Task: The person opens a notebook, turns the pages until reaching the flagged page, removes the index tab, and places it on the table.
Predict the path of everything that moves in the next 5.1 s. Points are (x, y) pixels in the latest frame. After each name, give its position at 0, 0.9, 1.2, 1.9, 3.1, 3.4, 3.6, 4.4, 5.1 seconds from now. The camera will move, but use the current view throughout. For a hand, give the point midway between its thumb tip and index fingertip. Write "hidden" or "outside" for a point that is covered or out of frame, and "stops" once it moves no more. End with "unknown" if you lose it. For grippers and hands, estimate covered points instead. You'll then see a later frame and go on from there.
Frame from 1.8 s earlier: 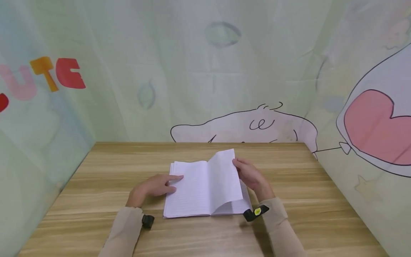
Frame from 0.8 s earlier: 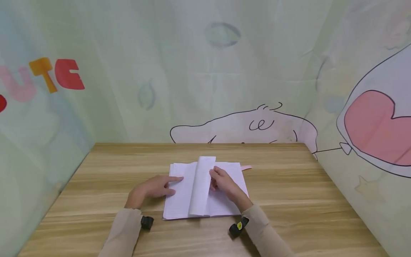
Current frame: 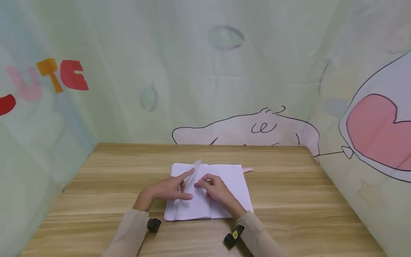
left hand: (186, 181) (174, 175) (174, 172) (175, 181) stops
right hand: (192, 181) (209, 172) (219, 165) (229, 171) (228, 174) (227, 174) (231, 173) stops

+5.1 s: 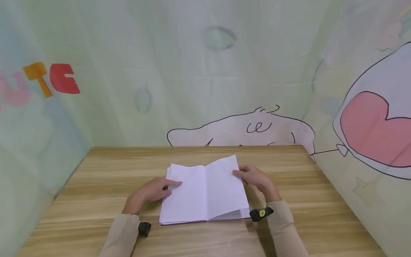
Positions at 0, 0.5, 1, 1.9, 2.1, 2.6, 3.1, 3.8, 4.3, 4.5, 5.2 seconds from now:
left hand: (169, 186) (169, 187) (169, 187) (177, 179) (180, 179) (177, 184) (170, 187) stops
right hand: (228, 174) (217, 168) (206, 172) (186, 184) (184, 185) (182, 185) (191, 180) (211, 169) (220, 171) (223, 171) (223, 175)

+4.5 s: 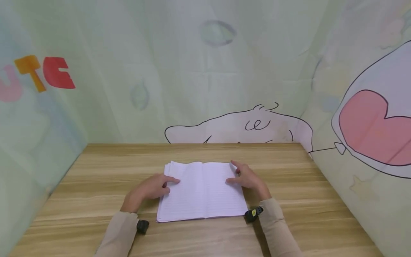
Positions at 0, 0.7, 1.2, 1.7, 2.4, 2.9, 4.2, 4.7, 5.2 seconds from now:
left hand: (168, 185) (168, 185) (167, 185) (168, 184) (168, 182) (171, 181) (172, 183) (175, 175) (167, 169)
right hand: (221, 169) (222, 173) (221, 173) (225, 167) (224, 169) (217, 164) (193, 178) (190, 185) (190, 184)

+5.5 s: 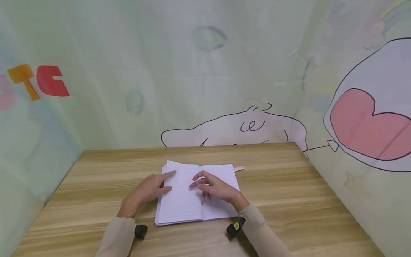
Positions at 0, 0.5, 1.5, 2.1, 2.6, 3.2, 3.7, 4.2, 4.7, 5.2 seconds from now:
left hand: (167, 179) (166, 185) stops
right hand: (189, 183) (198, 175) (219, 174) (221, 179) (220, 180) (218, 179) (219, 165) (218, 164) (212, 171) (210, 173)

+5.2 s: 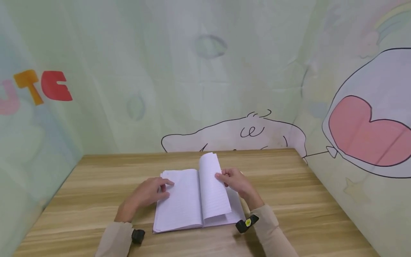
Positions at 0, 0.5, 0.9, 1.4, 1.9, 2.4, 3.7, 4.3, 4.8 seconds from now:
right hand: (210, 177) (203, 180) (205, 178) (201, 184) (208, 184) (216, 183) (228, 186) (226, 180) (218, 173)

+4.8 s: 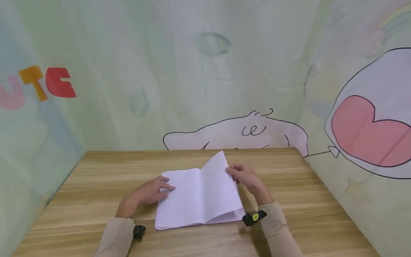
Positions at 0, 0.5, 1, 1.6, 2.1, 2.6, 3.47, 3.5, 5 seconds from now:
white lined notebook: (202, 197) (202, 197) (201, 197) (201, 197) (201, 197) (200, 197) (198, 198) (198, 198) (193, 199)
pink index tab: (238, 172) (238, 172) (238, 172) (238, 172) (238, 172) (238, 172) (232, 174) (232, 174) (228, 175)
left hand: (165, 189) (164, 189) (164, 188) (167, 176) (169, 185) (168, 191) (164, 193) (164, 194) (160, 195)
right hand: (219, 171) (208, 174) (193, 183) (185, 192) (185, 192) (194, 186) (220, 173) (220, 173) (218, 176)

